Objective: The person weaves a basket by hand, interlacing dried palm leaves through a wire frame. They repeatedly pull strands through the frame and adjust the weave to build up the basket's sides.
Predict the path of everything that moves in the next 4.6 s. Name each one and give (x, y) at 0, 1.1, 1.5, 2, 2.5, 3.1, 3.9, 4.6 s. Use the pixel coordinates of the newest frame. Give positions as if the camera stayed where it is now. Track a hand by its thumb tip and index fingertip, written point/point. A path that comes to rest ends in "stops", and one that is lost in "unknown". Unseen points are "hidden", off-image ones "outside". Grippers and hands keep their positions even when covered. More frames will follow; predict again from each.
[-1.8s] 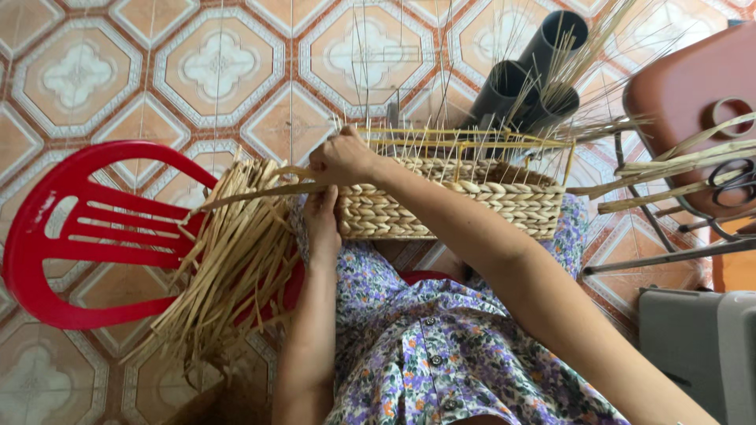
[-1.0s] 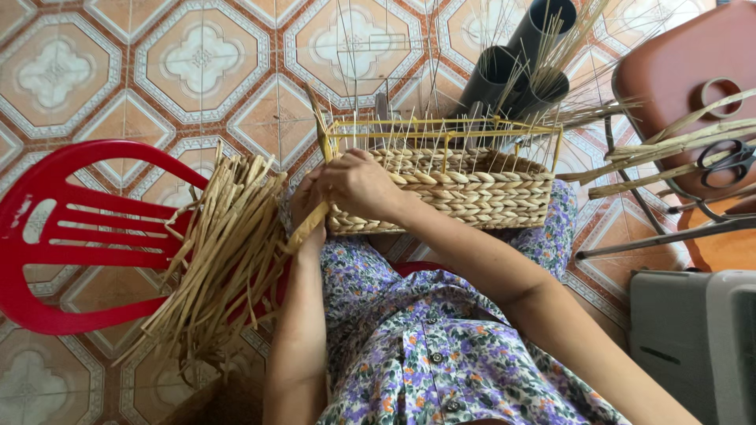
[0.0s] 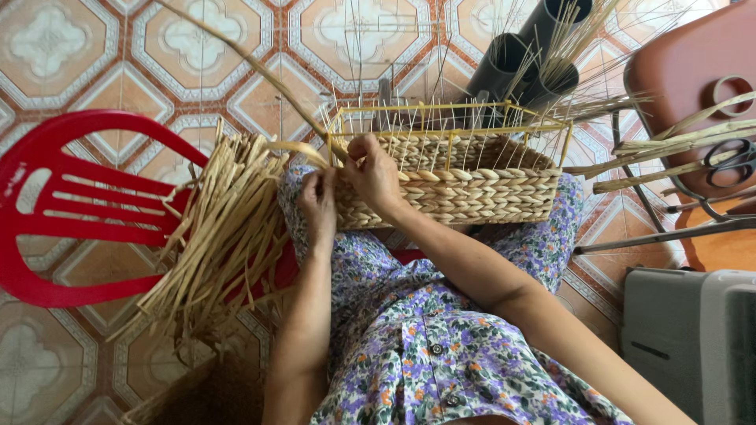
long tan dried leaf strand: (260, 68) (355, 167) (402, 168) (445, 262) stops
shorter pale dried leaf strand: (295, 148) (301, 159) (292, 167) (311, 185) (331, 180) (323, 179) (328, 153) (392, 168)
left hand: (330, 172)/(335, 173) (327, 164)/(321, 169) (328, 167)/(319, 157) (345, 170)/(347, 167) (351, 167)/(356, 161) (349, 162)/(347, 160) (348, 160)/(352, 158) (348, 170)/(357, 166)
right hand: (349, 160)/(353, 148) (381, 194)/(375, 184) (412, 219)/(400, 210) (438, 167)/(432, 148) (548, 180)/(568, 166) (482, 177)/(489, 155) (352, 170)/(351, 162) (405, 176)/(402, 160)

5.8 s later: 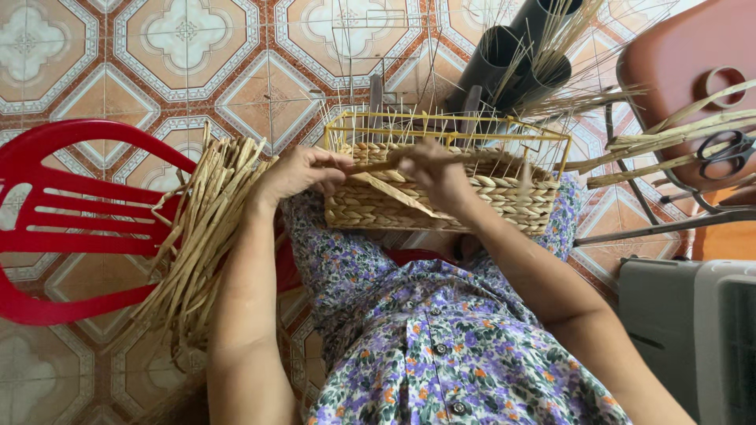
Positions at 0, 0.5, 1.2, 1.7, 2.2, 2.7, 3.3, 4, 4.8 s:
long tan dried leaf strand: (467, 159) (458, 129) (453, 133) (445, 184) (455, 192) (468, 194) (507, 194) (479, 185) (489, 231)
shorter pale dried leaf strand: (402, 197) (393, 205) (375, 220) (372, 218) (372, 220) (371, 217) (394, 171) (397, 140) (436, 111)
left hand: (343, 176)/(352, 164) (342, 156)/(338, 152) (353, 161)/(350, 161) (345, 156)/(350, 160) (323, 148)/(319, 140) (347, 153)/(343, 148) (361, 174)/(361, 172) (355, 157)/(352, 155) (353, 156)/(354, 155)
right hand: (403, 169)/(395, 166) (364, 169)/(361, 168) (408, 164)/(404, 126) (447, 189)/(469, 193) (474, 202)/(482, 175) (369, 202)/(387, 198) (412, 157)/(414, 160) (374, 176)/(381, 135) (372, 156)/(367, 154)

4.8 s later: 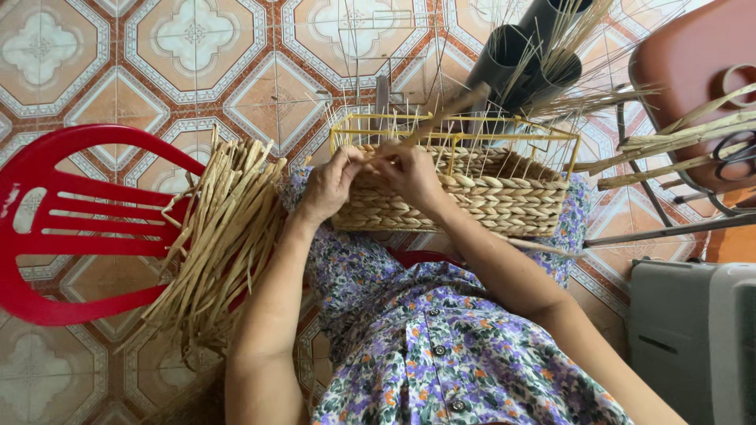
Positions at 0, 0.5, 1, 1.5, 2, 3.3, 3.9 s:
long tan dried leaf strand: (496, 236) (444, 249) (450, 247) (393, 196) (474, 77) (498, 179) (527, 195)
shorter pale dried leaf strand: (443, 114) (468, 136) (440, 190) (453, 179) (478, 174) (391, 185) (421, 173)
left hand: (360, 159)/(361, 159) (375, 177)/(381, 173) (369, 160)/(376, 158) (369, 156)/(367, 152) (376, 161)/(372, 163) (363, 149)/(353, 142) (397, 177)/(397, 174)
right hand: (378, 160)/(373, 158) (405, 177)/(417, 171) (477, 196)/(492, 202) (401, 215)/(409, 201) (400, 177)/(398, 168) (421, 189)/(432, 175) (434, 169)/(437, 162)

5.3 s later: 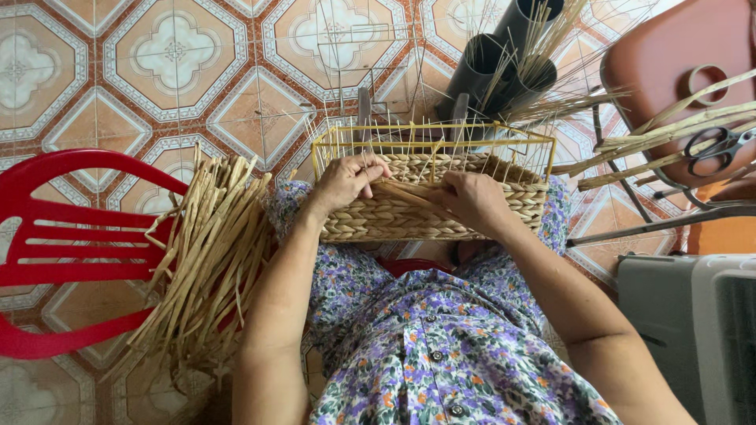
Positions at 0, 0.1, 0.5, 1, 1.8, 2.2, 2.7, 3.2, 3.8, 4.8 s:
long tan dried leaf strand: (431, 204) (431, 205) (412, 201) (470, 101) (512, 167) (463, 190) (494, 195) (512, 194) hidden (446, 199)
shorter pale dried leaf strand: (422, 188) (421, 187) (418, 186) (420, 197) (423, 212) (421, 210) (418, 199) (428, 179) (435, 131) (438, 182)
left hand: (384, 170)/(387, 175) (381, 167)/(387, 169) (385, 163)/(379, 156) (393, 169)/(389, 170) (403, 176)/(404, 173) (402, 170)/(407, 167) (401, 161)/(394, 154) (413, 183)/(413, 180) (405, 169)/(408, 168) (403, 153)/(395, 152)
right hand: (427, 198)/(448, 197) (428, 195)/(448, 193) (418, 216)/(425, 199) (408, 190)/(416, 185) (436, 175)/(447, 162) (448, 187)/(467, 181) (416, 208)/(430, 197) (430, 175)/(437, 170) (421, 173)/(424, 169) (444, 191)/(458, 178)

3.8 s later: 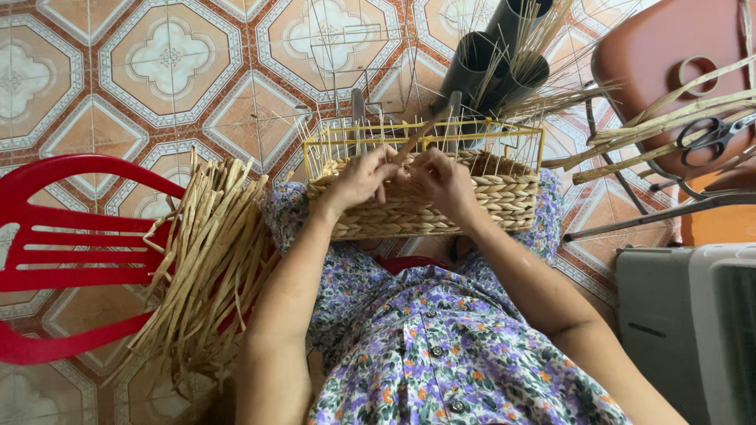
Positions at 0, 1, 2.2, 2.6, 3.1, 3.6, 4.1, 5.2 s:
long tan dried leaf strand: hidden (437, 198) (479, 140) (398, 93) (404, 93) (386, 121) (412, 147) (488, 190)
shorter pale dried leaf strand: (423, 130) (428, 181) hidden hidden (440, 207) stops
left hand: (395, 170)/(398, 169) (392, 153)/(384, 152) (411, 171)/(410, 167) (419, 178)/(416, 171) (417, 172)/(418, 175) (419, 171)/(418, 172) (416, 172)/(414, 173) (412, 185)/(424, 172)
right hand: (411, 173)/(413, 169) (434, 190)/(448, 177) (428, 175)/(435, 163) (414, 159)/(420, 146) (433, 160)/(442, 148) (439, 159)/(443, 149) (456, 155)/(452, 148) (500, 197)/(505, 186)

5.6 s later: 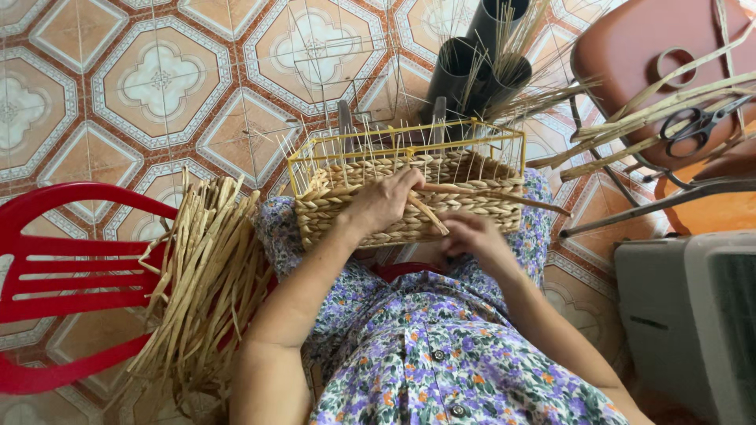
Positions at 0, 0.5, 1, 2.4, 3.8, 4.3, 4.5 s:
long tan dried leaf strand: (490, 195) (507, 200) (423, 175) (448, 191) (442, 184) (452, 186) (453, 183)
shorter pale dried leaf strand: (428, 213) hidden hidden (437, 201) (443, 198) stops
left hand: (401, 184)/(414, 187) (402, 195)/(425, 183) (409, 182)/(411, 177) (353, 188)/(352, 182) (307, 191)/(315, 194) (224, 241)/(209, 238) (221, 240)/(203, 233)
right hand: (451, 220)/(446, 213) (426, 196)/(417, 186) (421, 181)/(419, 174) (447, 190)/(456, 186) (457, 183)/(459, 181) (462, 188)/(466, 183) (463, 188)/(468, 184)

